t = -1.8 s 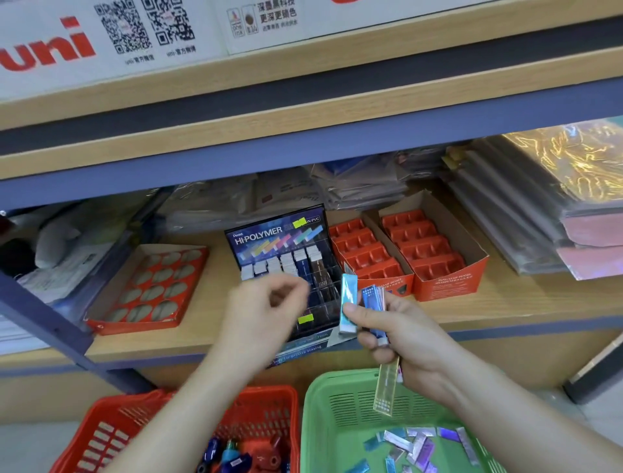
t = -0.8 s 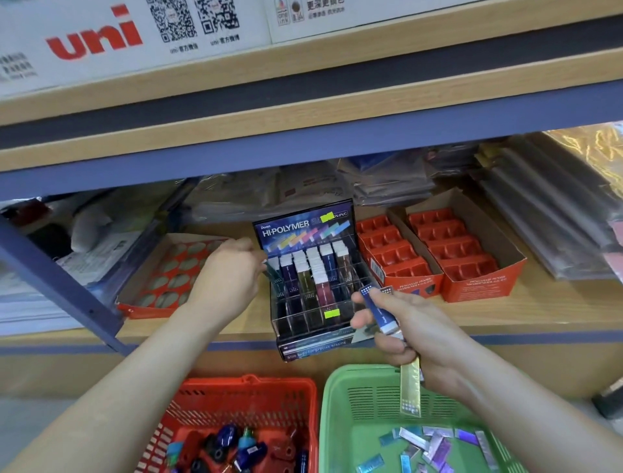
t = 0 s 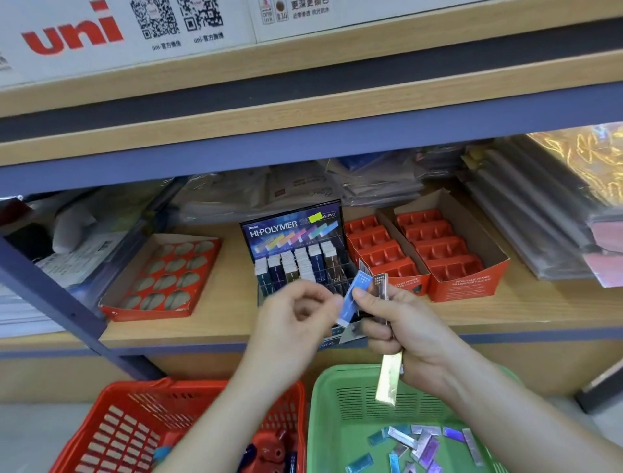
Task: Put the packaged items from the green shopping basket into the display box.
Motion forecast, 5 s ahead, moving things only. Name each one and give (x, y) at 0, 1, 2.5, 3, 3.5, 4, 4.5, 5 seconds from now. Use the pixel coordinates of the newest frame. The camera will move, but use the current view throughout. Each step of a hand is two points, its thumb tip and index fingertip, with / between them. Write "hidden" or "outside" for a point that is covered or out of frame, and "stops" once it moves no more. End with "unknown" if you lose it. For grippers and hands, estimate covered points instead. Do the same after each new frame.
blue packaged eraser: (354, 297) (312, 251) (322, 266) (322, 266) (322, 266) (322, 266) (322, 266) hidden
gold packaged eraser: (389, 376) (389, 359) (392, 325) (361, 326) (283, 272) (295, 285) (296, 286) hidden
bronze packaged eraser: (382, 290) (385, 288) (426, 271) (376, 296) (388, 293) (382, 291) (360, 310) (331, 248)
pink packaged eraser: hidden (390, 318) (426, 317) (420, 332) (414, 347) (411, 343) (407, 361) (407, 319)
left hand: (341, 300)/(337, 303) (299, 235)/(301, 233) (373, 323)/(377, 307) (356, 303)/(360, 291) (275, 260)/(276, 258) (292, 282)/(292, 265) (357, 326)/(349, 316) (322, 241)/(321, 238)
right hand: (349, 296)/(355, 294) (367, 304)/(356, 293) (411, 276)/(398, 269) (345, 319)/(363, 328) (371, 288)/(355, 291) (370, 270)/(341, 286) (347, 311)/(357, 305) (403, 311)/(395, 264)

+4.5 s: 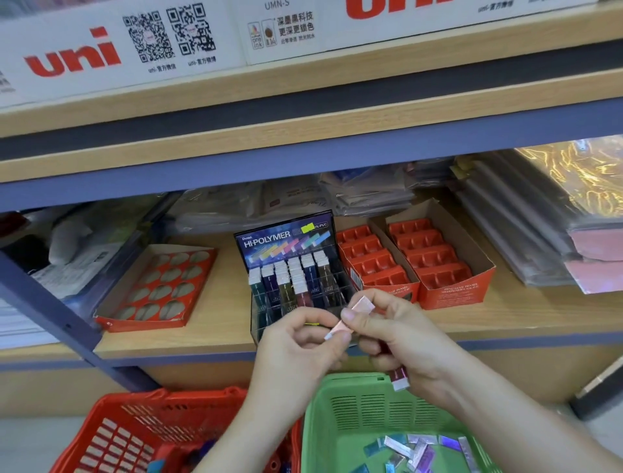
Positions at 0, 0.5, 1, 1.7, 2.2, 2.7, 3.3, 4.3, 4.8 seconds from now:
bronze packaged eraser: (349, 318) (322, 258) (329, 277) (325, 272) (325, 272) (325, 272) hidden hidden hidden
pink packaged eraser: (394, 368) (396, 326) (405, 299) (356, 293) (302, 300) hidden hidden hidden hidden
teal packaged eraser: hidden hidden hidden hidden hidden hidden hidden (363, 472) (391, 426)
left hand: (347, 334)/(339, 324) (313, 251)/(313, 248) (327, 263)/(323, 259) (344, 298)/(345, 293) (296, 292)/(295, 287) (303, 297)/(297, 287) outside outside (403, 436)/(400, 434)
right hand: (336, 319)/(346, 314) (392, 319)/(384, 273) (393, 279)/(386, 270) (370, 285)/(361, 276) (354, 336)/(340, 285) (353, 343)/(339, 284) outside outside (398, 437)/(392, 436)

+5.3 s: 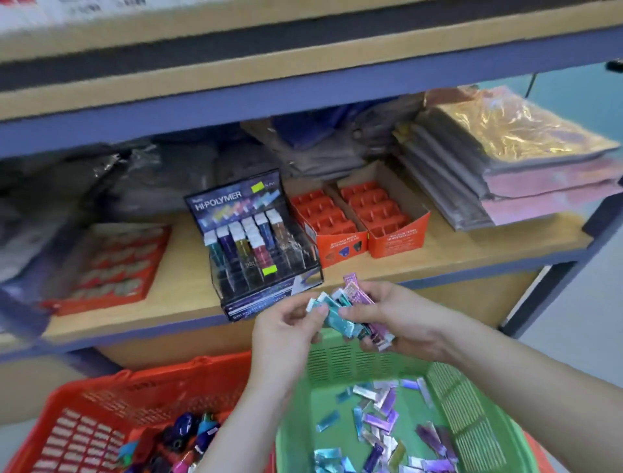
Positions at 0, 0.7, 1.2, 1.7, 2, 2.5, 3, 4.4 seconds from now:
teal packaged eraser: (331, 317) (211, 248) hidden hidden hidden hidden hidden hidden
teal packaged eraser: hidden (298, 277) (287, 265) (209, 235) (209, 249) hidden hidden hidden
teal packaged eraser: hidden (310, 273) (308, 265) (300, 260) (296, 259) (286, 263) (217, 237) hidden
pink packaged eraser: (366, 310) (326, 276) (323, 260) (318, 272) (317, 272) (303, 261) (301, 267) (280, 267)
bronze packaged eraser: hidden hidden hidden hidden hidden hidden (317, 293) (329, 296)
left hand: (326, 307)/(324, 294) (204, 235)/(201, 231) (222, 230)/(220, 230) (195, 225)/(198, 220) (199, 226)/(202, 223) (222, 240)/(221, 235) (203, 227)/(201, 220) (270, 260)/(267, 260)
right hand: (333, 313)/(324, 305) (294, 284)/(290, 270) (288, 280)/(289, 260) (291, 257)/(293, 250) (286, 256)/(288, 256) (276, 266)/(280, 255) (286, 258)/(281, 257) (286, 250)/(278, 259)

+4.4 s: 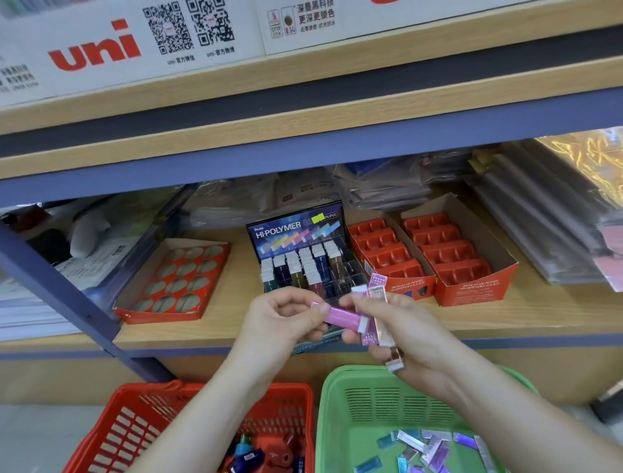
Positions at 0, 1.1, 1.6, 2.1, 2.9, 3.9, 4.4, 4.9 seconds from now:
pink packaged eraser: (340, 317) (317, 291) hidden hidden hidden hidden hidden hidden
pink packaged eraser: (367, 322) (384, 290) (361, 294) (315, 285) hidden hidden hidden hidden
pink packaged eraser: (377, 284) (404, 273) (390, 276) (402, 272) (370, 299) (319, 293) stops
bronze packaged eraser: hidden hidden hidden (398, 303) hidden (387, 317) (397, 301) (388, 291)
bronze packaged eraser: (393, 359) (417, 344) (411, 350) (419, 337) hidden (432, 355) (433, 345) (426, 351)
left hand: (330, 310)/(326, 307) (318, 280)/(318, 267) (332, 271)/(338, 272) (307, 266)/(310, 265) (379, 291)/(380, 294) (316, 281)/(322, 272) (309, 284)/(321, 266) (315, 287)/(320, 272)
right hand: (348, 299)/(337, 306) (377, 279)/(374, 288) (362, 307)/(360, 298) (386, 290)/(373, 281) (350, 322)/(346, 323) (371, 310)/(362, 301) (384, 295)/(376, 286) (379, 287)/(382, 293)

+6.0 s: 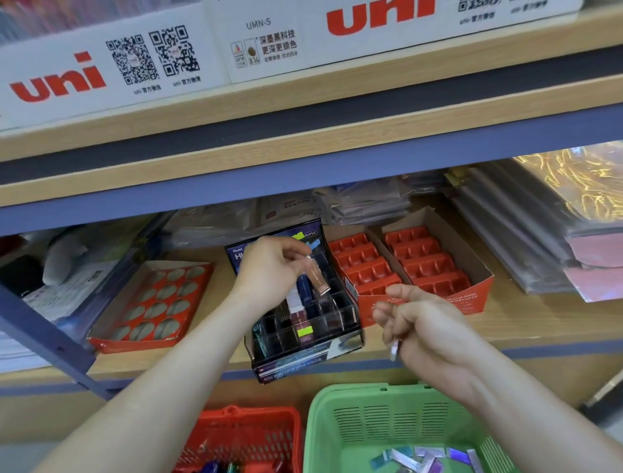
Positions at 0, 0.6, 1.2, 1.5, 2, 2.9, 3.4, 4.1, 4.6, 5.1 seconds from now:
bronze packaged eraser: (316, 276) (321, 290) hidden hidden hidden hidden hidden hidden hidden hidden
bronze packaged eraser: (395, 347) (379, 303) (327, 280) (334, 285) (336, 286) (342, 301) stops
bronze packaged eraser: hidden hidden hidden hidden hidden hidden hidden hidden outside (423, 457)
bunch of packaged erasers: hidden hidden hidden hidden hidden hidden hidden outside outside (435, 451)
left hand: (309, 258)/(314, 252) (320, 273)/(319, 265) (319, 261)/(324, 255) (335, 264)/(337, 258) (338, 266)/(338, 258) outside outside outside outside (425, 453)/(430, 463)
right hand: (390, 337)/(375, 294) (377, 296)/(373, 288) (378, 310)/(366, 289) (360, 335)/(346, 302) (361, 335)/(348, 303) outside/(450, 460) outside outside outside (416, 404)/(411, 426)

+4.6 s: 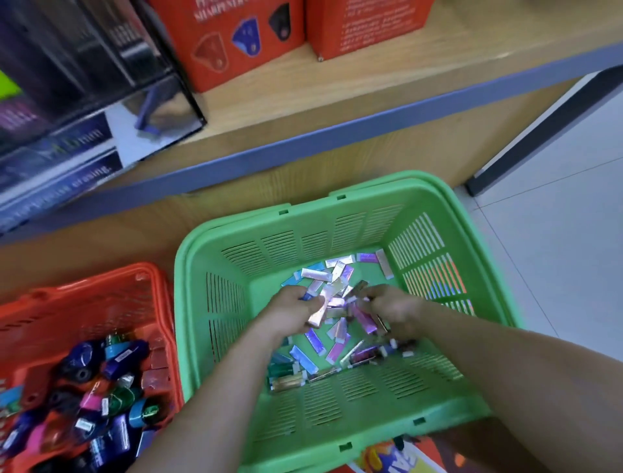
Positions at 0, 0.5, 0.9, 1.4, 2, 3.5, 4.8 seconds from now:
bronze packaged eraser: (319, 307) (328, 270) (277, 185) outside outside outside outside
blue packaged eraser: hidden (303, 277) (250, 264) (161, 53) outside outside hidden
bunch of packaged erasers: (363, 312) (344, 260) (416, 169) (336, 25) outside outside outside
left hand: (325, 296)/(317, 305) (331, 268)/(338, 278) (261, 177)/(283, 158) unknown
right hand: (357, 306)/(354, 309) (316, 207)/(309, 240) (336, 41)/(342, 118) (164, 125)/(174, 71) (195, 0)/outside outside outside

